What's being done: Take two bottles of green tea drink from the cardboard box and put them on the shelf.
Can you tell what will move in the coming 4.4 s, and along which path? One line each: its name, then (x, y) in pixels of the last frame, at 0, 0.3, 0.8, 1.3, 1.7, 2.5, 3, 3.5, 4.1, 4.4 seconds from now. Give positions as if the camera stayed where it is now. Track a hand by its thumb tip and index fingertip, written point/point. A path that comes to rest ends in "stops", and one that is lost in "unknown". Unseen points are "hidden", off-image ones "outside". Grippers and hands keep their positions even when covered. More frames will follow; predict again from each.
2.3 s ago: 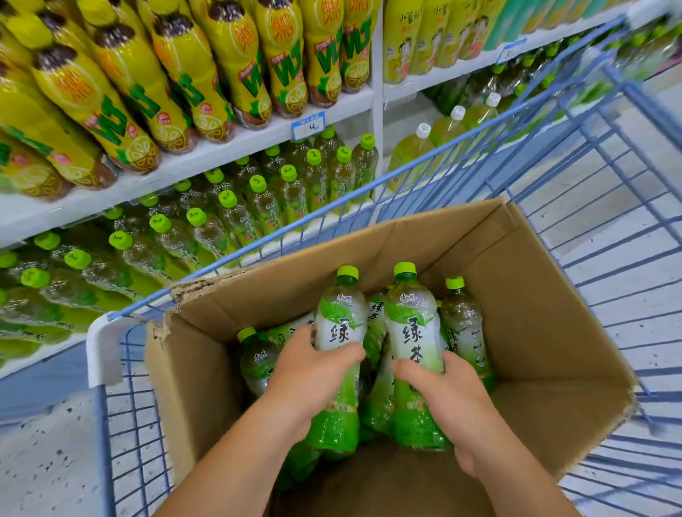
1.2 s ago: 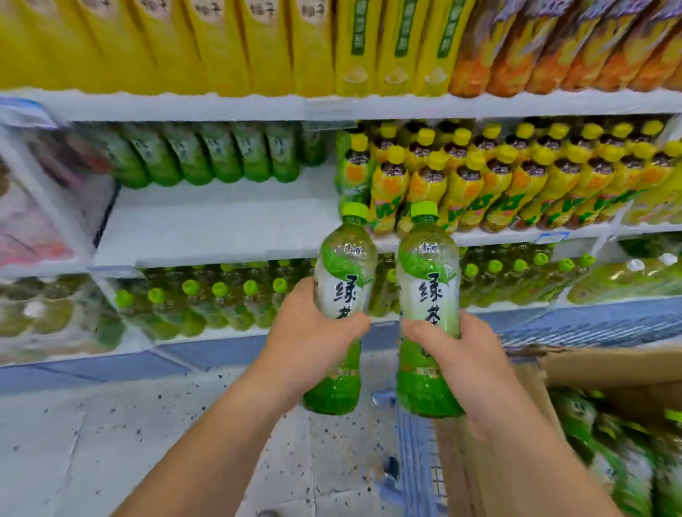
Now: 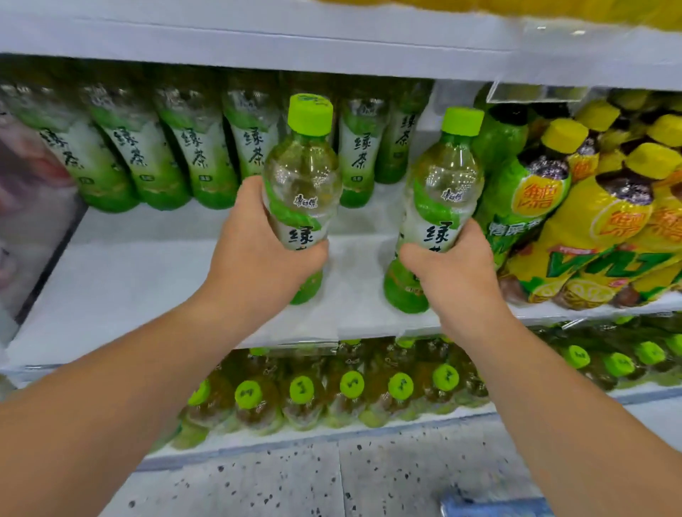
green tea bottle: (300, 203) (302, 192) (299, 178) (293, 163) (290, 155) (265, 158) (100, 174) outside outside outside
green tea bottle: (435, 213) (447, 209) (435, 190) (414, 154) (418, 153) (403, 155) stops
left hand: (333, 241)/(298, 190) (334, 235)/(300, 176) (321, 262)/(293, 216) (318, 262)/(291, 225) (318, 261)/(290, 227) (318, 255)/(293, 224) (218, 261)/(206, 242) (114, 233)/(84, 214) (102, 233)/(66, 203) (104, 233)/(74, 209)
right hand: (397, 249)/(420, 221) (402, 251)/(433, 213) (387, 248)/(423, 232) (383, 201)/(406, 190) (388, 190)/(405, 185) (312, 226)/(334, 184) (199, 247)/(200, 207) (85, 218)/(87, 189) (74, 217)/(68, 196) (75, 216)/(66, 196)

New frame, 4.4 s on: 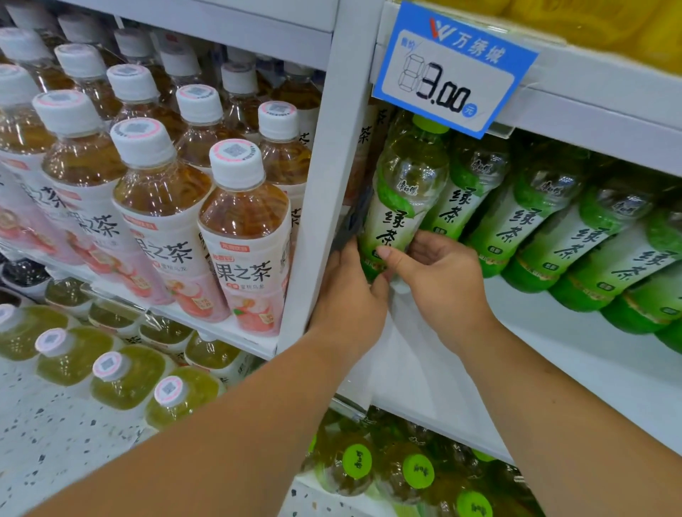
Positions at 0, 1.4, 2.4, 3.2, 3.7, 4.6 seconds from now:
green tea bottle: (401, 200) (405, 221) stops

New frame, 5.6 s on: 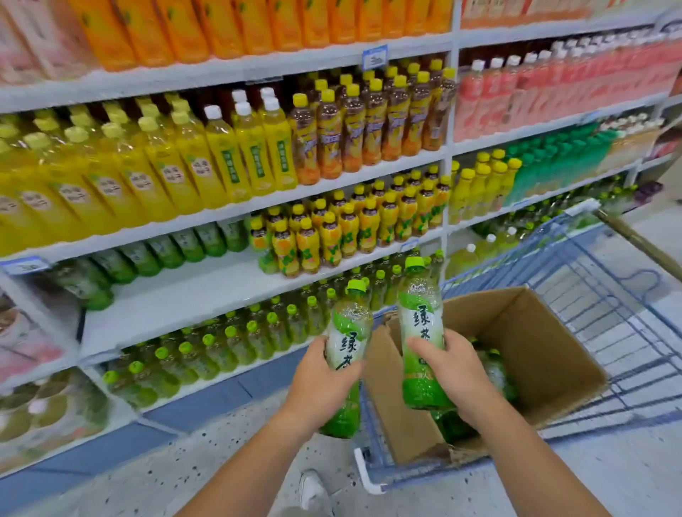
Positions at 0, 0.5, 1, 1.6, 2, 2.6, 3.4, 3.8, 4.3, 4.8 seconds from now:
green tea bottle: (345, 358) (136, 366) (84, 325) (108, 302) (108, 302) (108, 279) (108, 271) stops
green tea bottle: (422, 334) (222, 327) (146, 296) (154, 284) (152, 291) (141, 271) (138, 264) stops
left hand: (356, 359)/(345, 344) (159, 358)/(143, 348) (103, 324)/(86, 312) (123, 307)/(106, 296) (131, 311)/(108, 297) (132, 295)/(117, 294) (128, 293)/(112, 288) stops
right hand: (400, 338)/(402, 342) (214, 340)/(221, 334) (139, 307)/(148, 297) (148, 296)/(154, 282) (143, 305)/(152, 289) (140, 288)/(146, 278) (147, 286)/(147, 272) (143, 287)/(141, 274) (141, 287)/(143, 270) (143, 284)/(150, 272)

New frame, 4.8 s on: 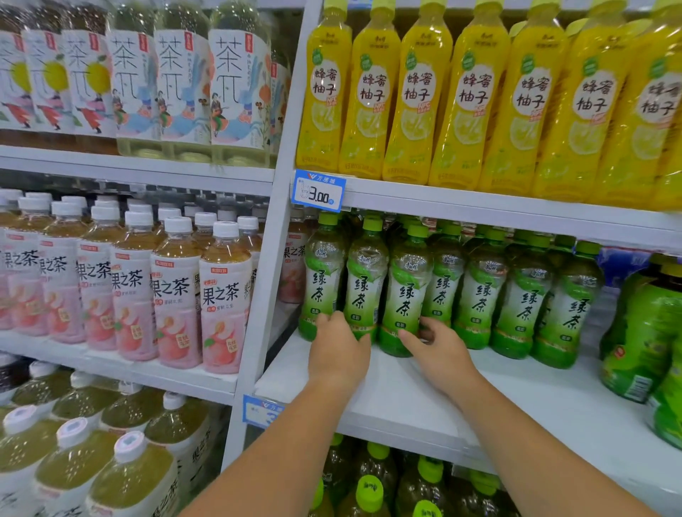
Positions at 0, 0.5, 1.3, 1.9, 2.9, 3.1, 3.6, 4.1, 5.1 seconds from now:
left hand: (368, 333)/(348, 319) (388, 347)/(381, 340) outside unknown
right hand: (400, 328)/(409, 321) (440, 350)/(430, 346) outside unknown

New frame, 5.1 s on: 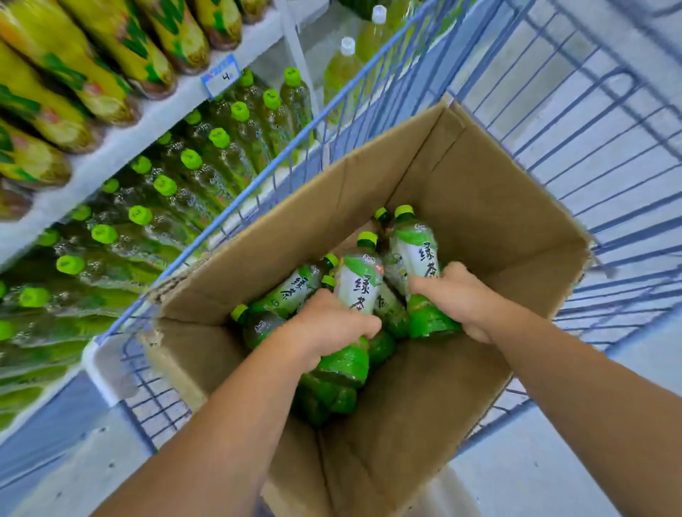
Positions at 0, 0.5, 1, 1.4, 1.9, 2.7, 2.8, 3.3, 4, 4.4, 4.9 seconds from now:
green tea bottle: (354, 311) (178, 392) hidden hidden hidden outside outside outside outside outside outside
green tea bottle: (420, 273) (401, 379) hidden hidden hidden outside outside outside outside outside outside
left hand: (372, 330)/(354, 320) (248, 417)/(233, 361) unknown
right hand: (401, 285)/(427, 281) (374, 388)/(409, 349) unknown

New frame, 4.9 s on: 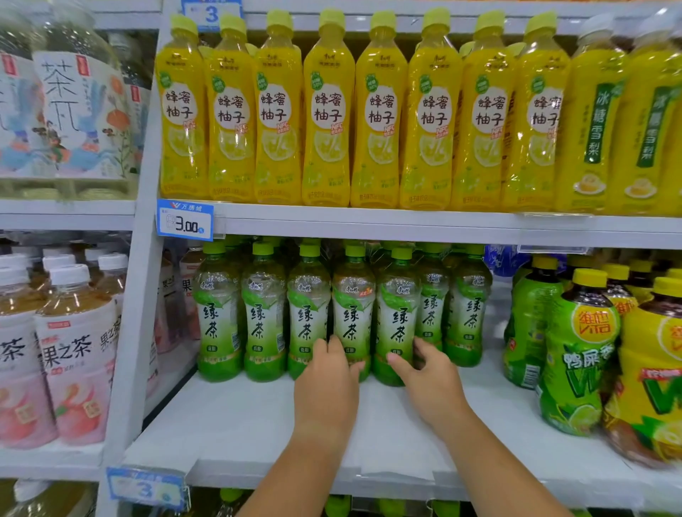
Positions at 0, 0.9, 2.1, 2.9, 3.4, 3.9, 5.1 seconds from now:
green tea bottle: (354, 311) (354, 308) (403, 186) hidden hidden hidden hidden
green tea bottle: (396, 317) (395, 316) (454, 191) hidden hidden hidden hidden
right hand: (388, 355)/(392, 335) (391, 365)/(398, 352) unknown

